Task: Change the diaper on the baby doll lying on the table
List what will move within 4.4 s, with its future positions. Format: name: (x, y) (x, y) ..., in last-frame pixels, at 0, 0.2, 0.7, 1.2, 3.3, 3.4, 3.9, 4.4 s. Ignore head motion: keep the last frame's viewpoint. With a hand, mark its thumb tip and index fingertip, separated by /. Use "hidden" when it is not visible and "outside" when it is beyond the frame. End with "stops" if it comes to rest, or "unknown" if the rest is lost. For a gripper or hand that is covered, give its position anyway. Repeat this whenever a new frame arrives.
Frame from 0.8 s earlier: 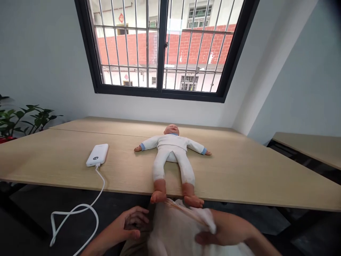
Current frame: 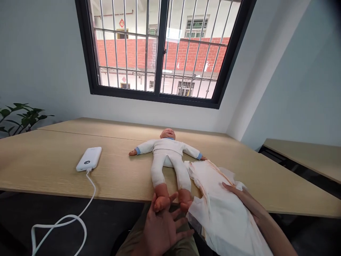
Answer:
white disposable diaper: (224, 210) (232, 211) (225, 206) (226, 204) hidden (171, 172) (171, 178) (171, 178)
left hand: (158, 196)/(177, 195) (162, 191)/(181, 193) (163, 182)/(176, 186) (161, 183)/(174, 187) (165, 189)/(175, 191) (163, 190)/(177, 190) (154, 194)/(174, 196) (141, 191)/(159, 193)
right hand: (220, 184)/(218, 183) (229, 187)/(226, 185) (222, 187)/(228, 186) (232, 170)/(235, 159) unknown

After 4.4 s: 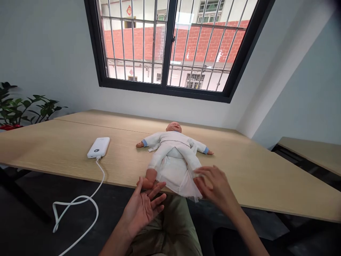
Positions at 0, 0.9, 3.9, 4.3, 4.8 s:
white disposable diaper: (175, 171) (171, 155) (171, 149) (174, 151) (174, 151)
left hand: (145, 180)/(163, 183) (159, 162)/(162, 152) (186, 149)/(184, 144) (184, 140)/(182, 140) (183, 139)/(181, 140)
right hand: (202, 178)/(197, 173) (185, 157)/(182, 157) (193, 146)/(195, 148) (188, 151)/(187, 150) (190, 149)/(187, 141)

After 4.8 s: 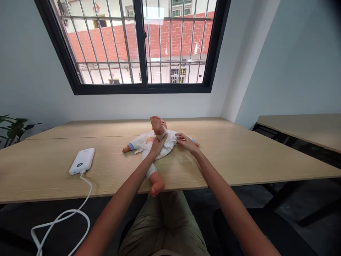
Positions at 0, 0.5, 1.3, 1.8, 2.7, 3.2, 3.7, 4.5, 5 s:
left hand: (168, 134)/(168, 135) (166, 133)/(167, 136) (166, 133)/(167, 135) (166, 133)/(167, 134) (165, 133)/(167, 134) (172, 151)/(174, 141) (172, 155)/(178, 147) (171, 154)/(176, 146) (175, 155)/(179, 143)
right hand: (178, 143)/(174, 136) (174, 140)/(176, 137) (179, 138)/(177, 136) (174, 139)/(176, 140) (180, 136)/(180, 130) (178, 135)/(181, 132) (178, 135)/(180, 132) (183, 133)/(184, 134) (181, 132)/(184, 131)

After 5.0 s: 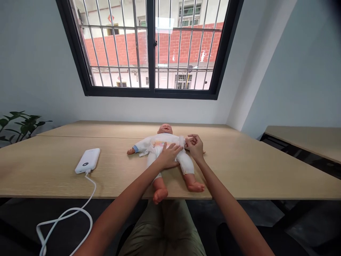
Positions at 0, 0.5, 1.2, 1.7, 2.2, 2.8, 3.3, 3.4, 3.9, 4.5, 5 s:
left hand: (179, 161)/(183, 149) (182, 162)/(182, 146) (182, 167)/(182, 148) (184, 173)/(186, 153) (177, 167)/(185, 156) (166, 149)/(171, 146) (161, 147)/(164, 142) (148, 142)/(151, 140) (144, 155)/(142, 152) (144, 146)/(139, 145) (154, 145)/(153, 138)
right hand: (187, 138)/(189, 137) (188, 138)/(191, 137) (182, 139)/(188, 136) (176, 142)/(177, 138) (171, 140)/(170, 136) (172, 144)/(172, 143) (171, 146)/(173, 147) (171, 146)/(173, 146) (159, 147)/(157, 148) (149, 151)/(148, 149) (158, 145)/(157, 136)

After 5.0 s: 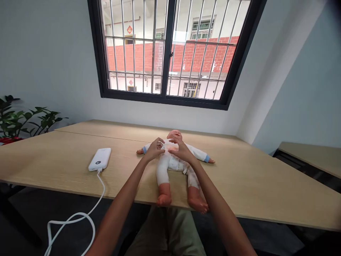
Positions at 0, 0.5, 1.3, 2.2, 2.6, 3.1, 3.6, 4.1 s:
left hand: (164, 150)/(164, 143) (174, 149)/(174, 144) (168, 144)/(170, 144) (172, 152)/(171, 149) (172, 152)/(167, 151) (168, 151)/(165, 154) (169, 146)/(165, 148) (172, 151)/(167, 148)
right hand: (168, 150)/(168, 142) (171, 156)/(172, 149) (184, 146)/(184, 142) (178, 152)/(173, 151) (172, 151)/(172, 152) (173, 150)/(174, 152) (176, 149)/(177, 152) (177, 150)/(177, 152)

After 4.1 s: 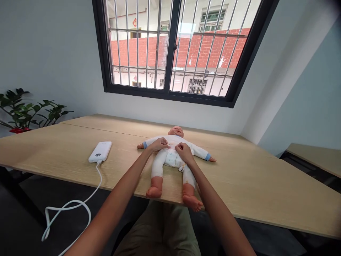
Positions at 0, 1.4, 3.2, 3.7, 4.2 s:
baby doll in white outfit: (174, 147) (174, 147) (175, 147) (174, 146) (179, 137)
white disposable diaper: (173, 158) (173, 158) (174, 156) (175, 156) (178, 148)
left hand: (171, 148)/(167, 144) (171, 145)/(171, 144) (164, 138)/(160, 145) (171, 143)/(172, 147) (173, 139)/(171, 129)
right hand: (177, 146)/(177, 149) (177, 148)/(178, 150) (189, 140)/(190, 146) unknown

